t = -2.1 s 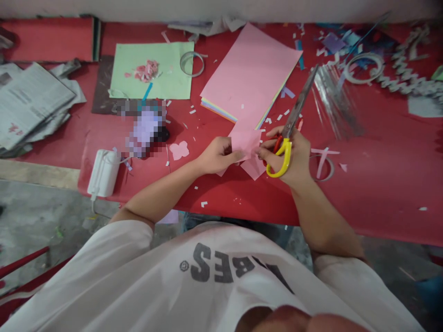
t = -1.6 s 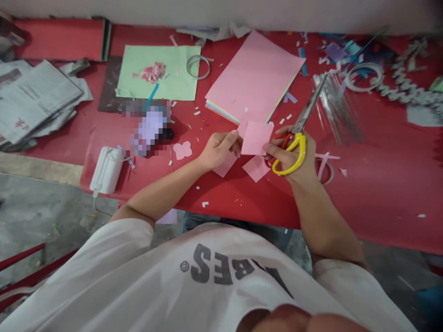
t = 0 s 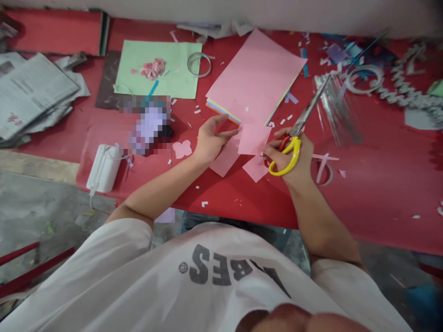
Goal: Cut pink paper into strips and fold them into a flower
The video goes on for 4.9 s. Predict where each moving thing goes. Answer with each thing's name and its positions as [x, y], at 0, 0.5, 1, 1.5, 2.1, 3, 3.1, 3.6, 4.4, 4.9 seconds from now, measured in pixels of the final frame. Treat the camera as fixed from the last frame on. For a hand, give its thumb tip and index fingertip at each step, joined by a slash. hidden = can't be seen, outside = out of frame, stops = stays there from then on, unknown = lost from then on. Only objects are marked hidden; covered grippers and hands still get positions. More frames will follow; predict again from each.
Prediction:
scissors with yellow and red handles: [296, 132] [295, 133] [291, 133] [294, 134] [292, 136] [256, 160] [253, 162] [264, 157] [291, 144] [294, 145]
small pink paper piece: [253, 139] [253, 140] [249, 141] [252, 139] [250, 140] [229, 120] [225, 120] [232, 121] [251, 142] [251, 142]
left hand: [231, 138]/[228, 118] [226, 140]/[225, 136] [226, 146]/[219, 145] [256, 154]/[248, 153] [251, 150]/[248, 154] [237, 120]/[230, 134] [234, 120]/[228, 132] [238, 125]/[233, 133] [250, 139]/[247, 146] [251, 140]/[246, 146]
right hand: [264, 148]/[277, 137] [260, 147]/[276, 138] [258, 147]/[274, 138] [257, 147]/[276, 138] [256, 148]/[274, 140] [241, 185]/[245, 168] [239, 185]/[243, 169] [238, 166]/[252, 155] [254, 149]/[272, 140] [257, 151]/[276, 141]

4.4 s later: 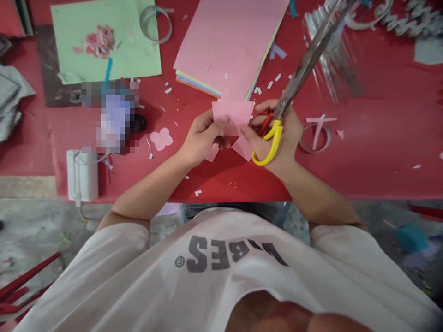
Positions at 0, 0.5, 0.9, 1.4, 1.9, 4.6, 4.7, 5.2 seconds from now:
scissors with yellow and red handles: [280, 111] [282, 111] [285, 111] [292, 108] [291, 109] [241, 137] stops
small pink paper piece: [233, 117] [233, 117] [232, 117] [234, 118] [234, 117] [213, 99] stops
left hand: [230, 113]/[230, 122] [231, 114]/[229, 124] [229, 116]/[227, 123] [235, 117]/[229, 124] [232, 117]/[230, 119] [211, 93]/[213, 113] [209, 95]/[213, 113] [205, 96]/[214, 113]
right hand: [238, 125]/[257, 109] [240, 127]/[261, 110] [244, 130]/[263, 108] [251, 118]/[268, 105] [242, 124]/[266, 106] [228, 156]/[231, 145] stops

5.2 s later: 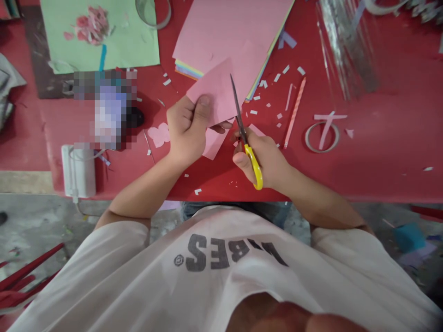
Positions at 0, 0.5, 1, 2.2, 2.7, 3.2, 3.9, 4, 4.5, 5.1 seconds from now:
small pink paper piece: [213, 93] [215, 94] [213, 94] [212, 93] [216, 97] [223, 104] [220, 100] [216, 98] [204, 88] [210, 98]
left hand: [206, 89]/[216, 109] [201, 92]/[213, 110] [205, 90]/[215, 110] [204, 86]/[212, 106] [211, 92]/[213, 111] [220, 101]/[219, 120] [208, 97]/[216, 113] [203, 94]/[213, 109] [188, 80]/[206, 108] [208, 88]/[212, 113]
right hand: [228, 158]/[231, 143] [228, 153]/[233, 144] stops

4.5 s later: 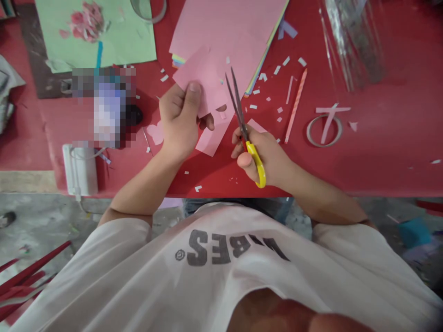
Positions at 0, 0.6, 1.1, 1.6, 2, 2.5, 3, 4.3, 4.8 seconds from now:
scissors with yellow and red handles: [245, 133] [238, 137] [238, 138] [239, 138] [239, 136] [238, 136] [240, 133] [290, 99] [298, 95]
small pink paper piece: [201, 81] [207, 91] [209, 95] [212, 96] [210, 94] [212, 96] [218, 103] [230, 117] [234, 115]
left hand: [183, 72]/[204, 102] [205, 80]/[210, 107] [208, 86]/[212, 113] [213, 85]/[216, 113] [214, 83]/[218, 115] [214, 83]/[219, 116] [220, 96]/[229, 124] [240, 111]/[229, 131] [239, 115]/[228, 131]
right hand: [237, 161]/[233, 144] [228, 166]/[228, 149] [227, 169]/[227, 148] [225, 162]/[227, 146] [225, 154]/[230, 149] [228, 164]/[230, 151] [229, 156]/[229, 144] [239, 116]/[257, 110] [241, 115]/[268, 106]

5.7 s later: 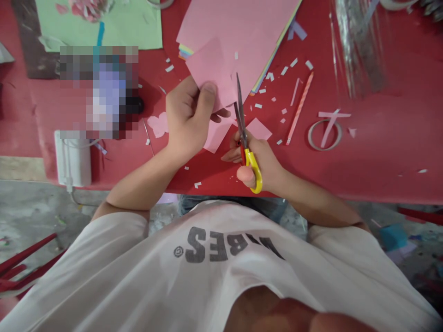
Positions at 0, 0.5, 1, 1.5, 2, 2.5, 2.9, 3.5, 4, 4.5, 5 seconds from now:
scissors with yellow and red handles: [244, 138] [243, 139] [243, 138] [242, 138] [242, 138] [246, 136] [247, 136] [296, 106] [300, 102] [258, 129] [239, 140]
small pink paper piece: [211, 74] [217, 81] [222, 86] [220, 85] [225, 90] [231, 100] [231, 100] [236, 110] [244, 121] [221, 91] [211, 80]
left hand: [217, 73]/[213, 105] [224, 84]/[217, 111] [228, 86]/[221, 113] [225, 86]/[219, 113] [228, 90]/[220, 116] [236, 100]/[225, 127] [239, 106]/[223, 127] [238, 108]/[225, 130] [243, 126]/[226, 138] [219, 95]/[212, 118] [215, 85]/[205, 113]
right hand: [234, 182]/[233, 148] [233, 178]/[232, 149] [233, 166]/[228, 149] [232, 159]/[234, 154] [230, 174]/[233, 149] [233, 169]/[233, 147] [229, 161]/[230, 144] [245, 119]/[270, 118] [242, 121]/[276, 113] [241, 164]/[241, 142] [222, 178]/[231, 150]

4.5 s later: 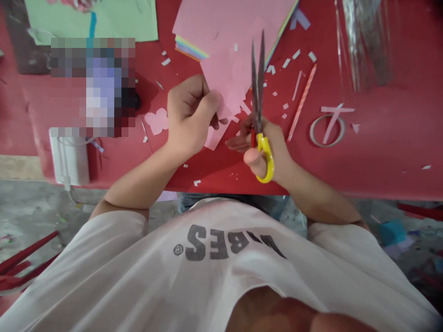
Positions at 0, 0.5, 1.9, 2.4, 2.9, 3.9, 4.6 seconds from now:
scissors with yellow and red handles: [258, 125] [239, 137] [239, 137] hidden hidden [285, 98] [280, 96]
small pink paper piece: [219, 84] [208, 72] [214, 76] [222, 86] [229, 94] [240, 116] [230, 117]
left hand: [217, 89]/[210, 114] [213, 77]/[203, 108] [216, 86]/[205, 105] [222, 88]/[210, 111] [228, 97]/[208, 116] [237, 119]/[220, 131] [224, 119]/[210, 127]
right hand: [241, 161]/[240, 139] [221, 176]/[230, 147] [223, 156]/[233, 151] unknown

